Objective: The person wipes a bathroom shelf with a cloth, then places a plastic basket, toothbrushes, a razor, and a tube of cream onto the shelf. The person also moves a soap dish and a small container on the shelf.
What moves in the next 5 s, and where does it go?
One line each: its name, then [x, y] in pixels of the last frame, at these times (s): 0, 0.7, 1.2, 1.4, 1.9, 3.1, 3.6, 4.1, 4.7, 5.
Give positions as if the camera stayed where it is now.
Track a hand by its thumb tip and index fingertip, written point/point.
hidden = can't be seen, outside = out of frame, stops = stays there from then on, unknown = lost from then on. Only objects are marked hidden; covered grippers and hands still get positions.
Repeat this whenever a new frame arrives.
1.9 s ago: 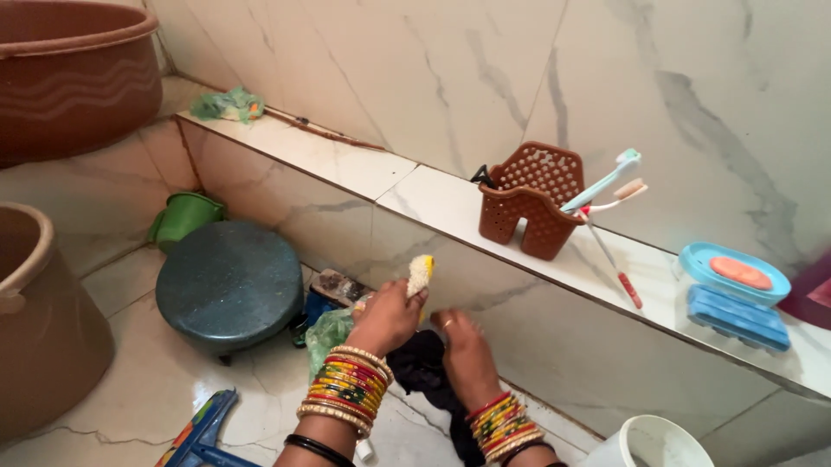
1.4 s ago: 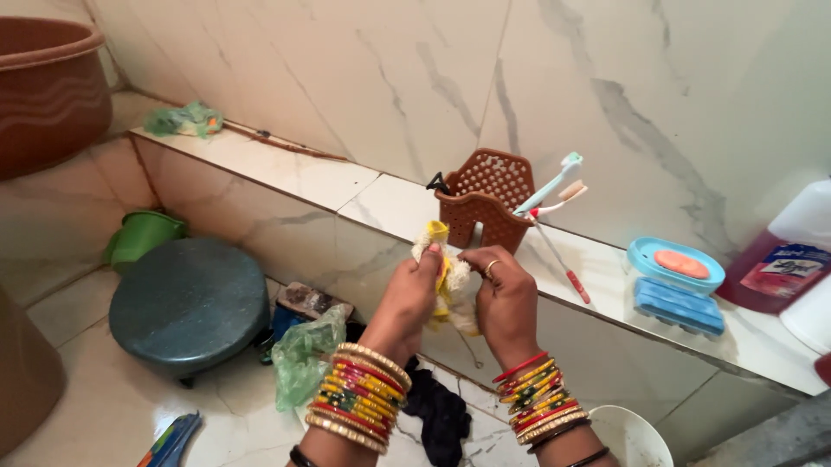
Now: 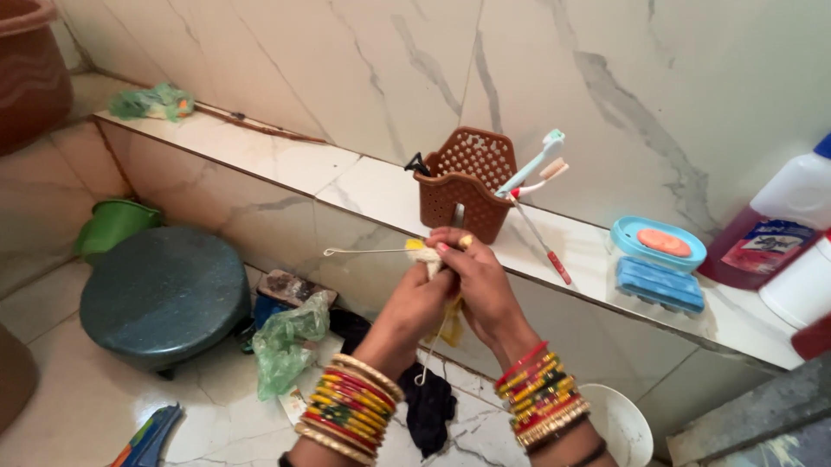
cream cloth with yellow trim: [435, 279] [433, 261] [446, 297] [446, 296] [427, 291] [393, 320] [403, 239] [440, 252] [394, 235] [441, 255]
thin metal tongue cleaner: [423, 259] [465, 222] [593, 168] [544, 178] [506, 233] [523, 239] stops
white cream tube with gold cap: hidden hidden hidden hidden hidden hidden [445, 292] [459, 227] [433, 233] [471, 234]
left hand: [449, 266]/[458, 272] [454, 241]/[447, 267] [468, 264]/[467, 274] [467, 261]/[468, 272] [443, 256]/[444, 268] [387, 300]/[383, 293] [372, 238]/[402, 248] [446, 248]/[428, 237] [417, 241]/[430, 240] [457, 260]/[447, 232]
right hand: [445, 244]/[433, 239] [461, 228]/[444, 229] [601, 161]/[598, 162] [550, 172]/[550, 168] [523, 184]/[517, 173] outside [456, 253]/[441, 258] [493, 224]/[455, 220] [443, 235]/[411, 231] [498, 216]/[447, 220]

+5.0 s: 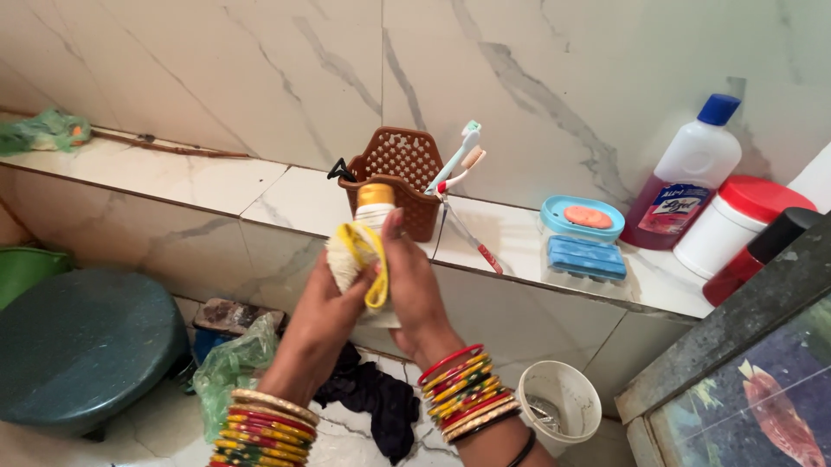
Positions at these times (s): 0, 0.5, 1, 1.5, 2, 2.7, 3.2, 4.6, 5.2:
cream cloth with yellow trim: [357, 263] [348, 269] [360, 270] [357, 272] [257, 250] [321, 256] [412, 271] [517, 300] [483, 334]
white cream tube with gold cap: [375, 240] [375, 245] [388, 235] [384, 236] [370, 220] [348, 199] [495, 215] [662, 203] [532, 185]
left hand: [372, 267]/[362, 237] [365, 272]/[361, 256] [378, 278]/[381, 253] [384, 280]/[382, 266] [247, 249]/[276, 231] [346, 246]/[352, 246] [419, 254]/[453, 248] [547, 305]/[541, 300] [507, 344]/[503, 331]
right hand: [400, 218]/[356, 226] [394, 222]/[379, 200] [407, 212]/[394, 191] [401, 202]/[408, 166] [420, 215]/[436, 191] [384, 230]/[337, 229] [504, 175]/[466, 182] [658, 203]/[670, 194] [539, 178]/[539, 166]

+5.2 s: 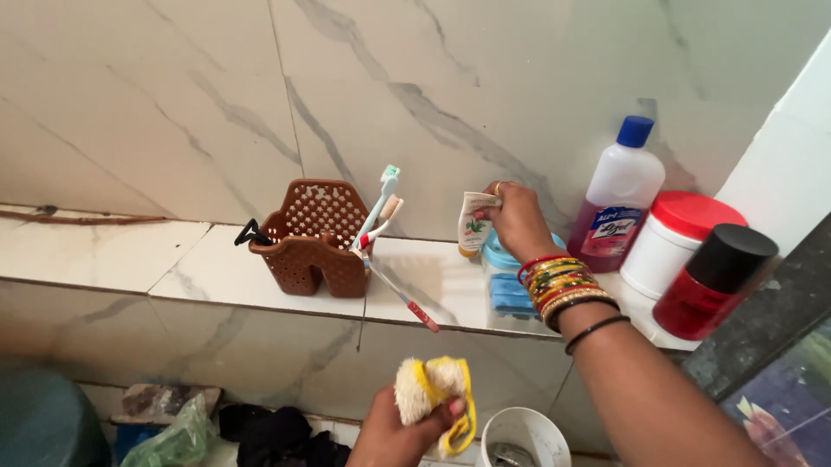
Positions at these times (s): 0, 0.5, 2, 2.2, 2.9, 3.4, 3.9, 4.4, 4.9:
cream cloth with yellow trim: [435, 398] [435, 388] [524, 419] [552, 326] [544, 152] [627, 177] [619, 189] [552, 224] [501, 251]
white cream tube with gold cap: [475, 223] [501, 211] stops
white plastic container: [523, 441] [523, 441] [589, 428] [618, 338] [601, 129] [676, 169] [664, 195] [630, 212] [630, 212]
pink cleaner bottle with blue cap: [615, 198] [615, 198] [615, 198] [615, 198] [633, 216] [666, 262] [682, 255] [663, 252] [661, 254]
light blue soap dish with orange soap: [500, 254] [500, 254] [500, 254] [500, 254] [500, 254] [500, 254] [500, 254] [534, 246] [510, 246]
left hand: [460, 408]/[457, 390] [460, 397]/[454, 381] [560, 446]/[539, 365] [605, 341]/[554, 306] [583, 153]/[536, 149] [652, 198]/[620, 174] [641, 212]/[619, 179] [520, 252]/[515, 251] [484, 253]/[487, 243]
right hand: [486, 212]/[484, 199] [512, 219]/[518, 185] [566, 421]/[557, 394] [618, 336]/[588, 284] [613, 183]/[660, 147] [683, 209]/[696, 180] [699, 210]/[719, 172] [647, 220]/[698, 194] [638, 225]/[694, 200]

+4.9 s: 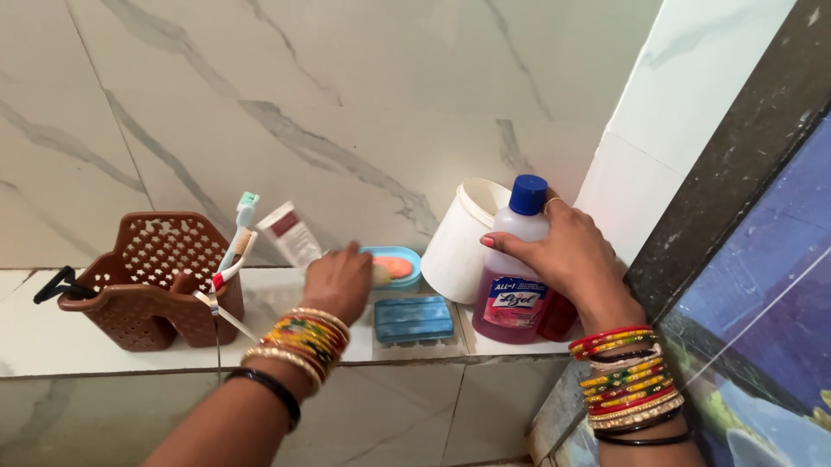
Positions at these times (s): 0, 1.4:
blue soap bar in clear tray: [413, 320] [391, 318]
left hand: [361, 279]/[363, 268] [449, 306]/[435, 288]
right hand: [488, 241]/[536, 211] [488, 229]/[518, 201]

